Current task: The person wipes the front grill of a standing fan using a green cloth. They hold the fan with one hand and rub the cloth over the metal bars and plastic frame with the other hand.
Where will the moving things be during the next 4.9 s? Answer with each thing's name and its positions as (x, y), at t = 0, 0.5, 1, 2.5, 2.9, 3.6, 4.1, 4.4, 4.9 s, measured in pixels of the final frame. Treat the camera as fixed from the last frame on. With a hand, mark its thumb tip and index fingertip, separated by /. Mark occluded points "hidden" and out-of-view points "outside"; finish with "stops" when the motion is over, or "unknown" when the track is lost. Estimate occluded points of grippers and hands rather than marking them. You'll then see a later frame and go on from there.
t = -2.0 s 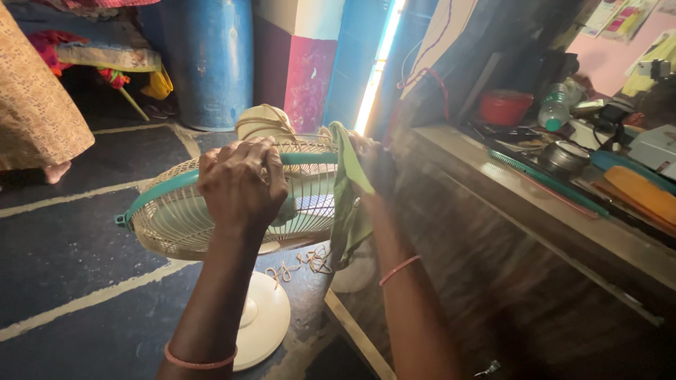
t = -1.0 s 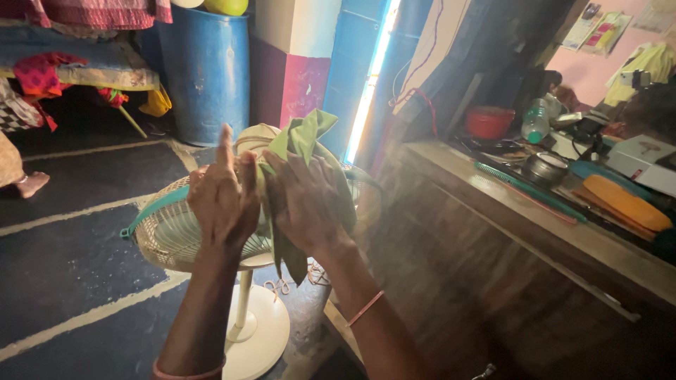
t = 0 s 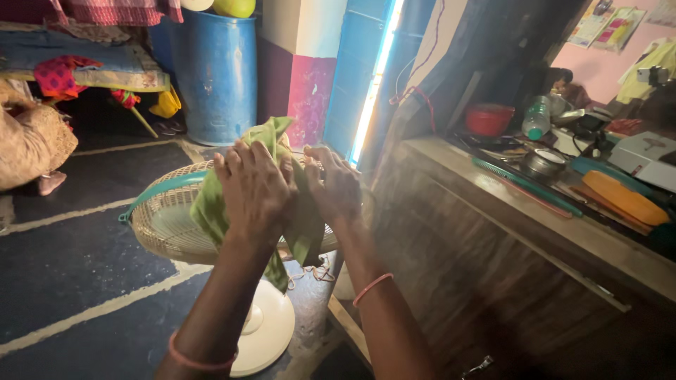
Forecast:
green cloth: (259, 195) (221, 204) (249, 192) (252, 200) (251, 198) (216, 216) (254, 207) (232, 234) (240, 190)
left hand: (284, 159)/(259, 139) (186, 173)/(178, 159) (273, 188)/(260, 166) (273, 149)/(262, 148) (274, 149)/(251, 153) (184, 188)/(185, 168) (283, 232)/(263, 196) (263, 251)/(240, 224) (273, 177)/(252, 136)
right hand: (311, 161)/(308, 150) (315, 161)/(310, 153) (319, 162)/(314, 153) (321, 159)/(312, 151) (319, 157)/(316, 144) (295, 156)/(298, 152) stops

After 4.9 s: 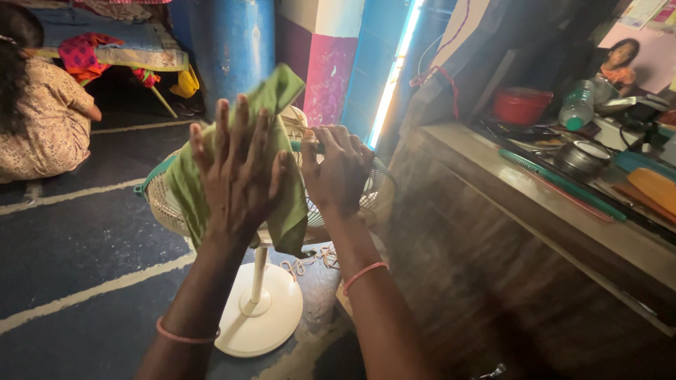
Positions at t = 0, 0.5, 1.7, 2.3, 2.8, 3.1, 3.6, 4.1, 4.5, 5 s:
green cloth: (248, 169) (249, 176) (205, 200) (247, 174) (211, 197) (232, 178) (244, 180) (239, 174) (200, 167) (149, 171)
left hand: (283, 157)/(262, 111) (300, 166)/(298, 135) (181, 144)/(193, 141) (294, 147)/(288, 128) (186, 151)/(194, 135) (266, 143)/(260, 120) (274, 132)/(266, 127) (250, 110)/(244, 116) (207, 91)/(194, 94) (153, 88)/(159, 101)
right hand: (311, 136)/(314, 128) (319, 133)/(318, 130) (322, 132)/(318, 125) (323, 134)/(318, 126) (320, 134)/(318, 126) (320, 133)/(316, 125) (320, 135)/(316, 126) (307, 124)/(304, 118) (267, 105)/(268, 100) (213, 93)/(222, 95)

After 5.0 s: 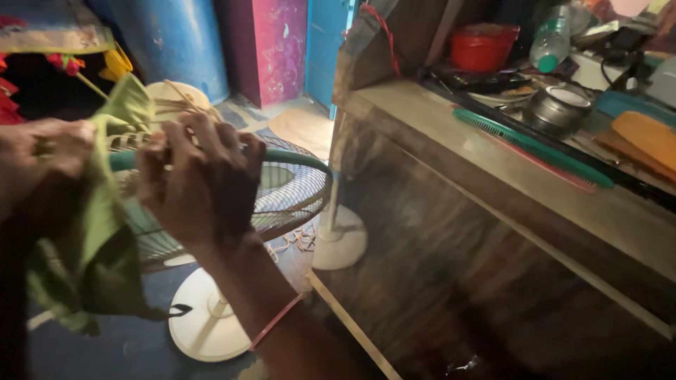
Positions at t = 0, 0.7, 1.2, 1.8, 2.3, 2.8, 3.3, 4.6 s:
green cloth: (95, 216) (53, 166) (159, 192) (206, 181) (248, 186) (276, 182) (362, 208) (307, 193)
left hand: (90, 124)/(101, 136) (152, 206)/(125, 206) (159, 201)/(141, 155) (269, 175)/(259, 143) (254, 148)/(226, 84) (215, 163)/(181, 122) (259, 174)/(237, 168) (259, 181)/(261, 174)
right hand: (151, 138)/(166, 135) (47, 266)/(97, 231) (186, 177)/(198, 170) (286, 162)/(283, 138) (245, 184)/(256, 151) (286, 190)/(282, 160) (393, 180)/(380, 162) (313, 191)/(320, 163)

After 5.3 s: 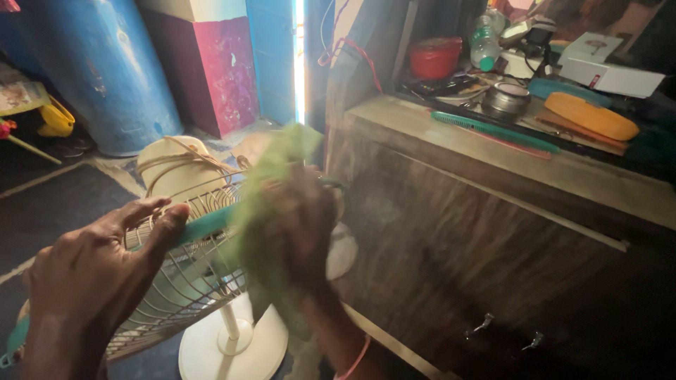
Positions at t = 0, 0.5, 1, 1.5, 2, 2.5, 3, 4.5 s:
green cloth: (269, 222) (261, 235) (211, 253) (187, 248) (233, 233) (241, 228) (235, 211) (227, 217)
left hand: (177, 221)/(154, 207) (151, 225)/(149, 212) (164, 229)/(153, 233) (157, 220)/(147, 218) (151, 225)/(154, 216) (152, 232)/(150, 217) (154, 233)/(157, 214) (160, 237)/(165, 224)
right hand: (266, 220)/(274, 186) (253, 174)/(237, 163) (188, 194)/(207, 211) (189, 205)/(184, 193) (180, 189)/(198, 190) (193, 181)/(214, 193) (185, 162)/(221, 178) (188, 187)/(222, 202)

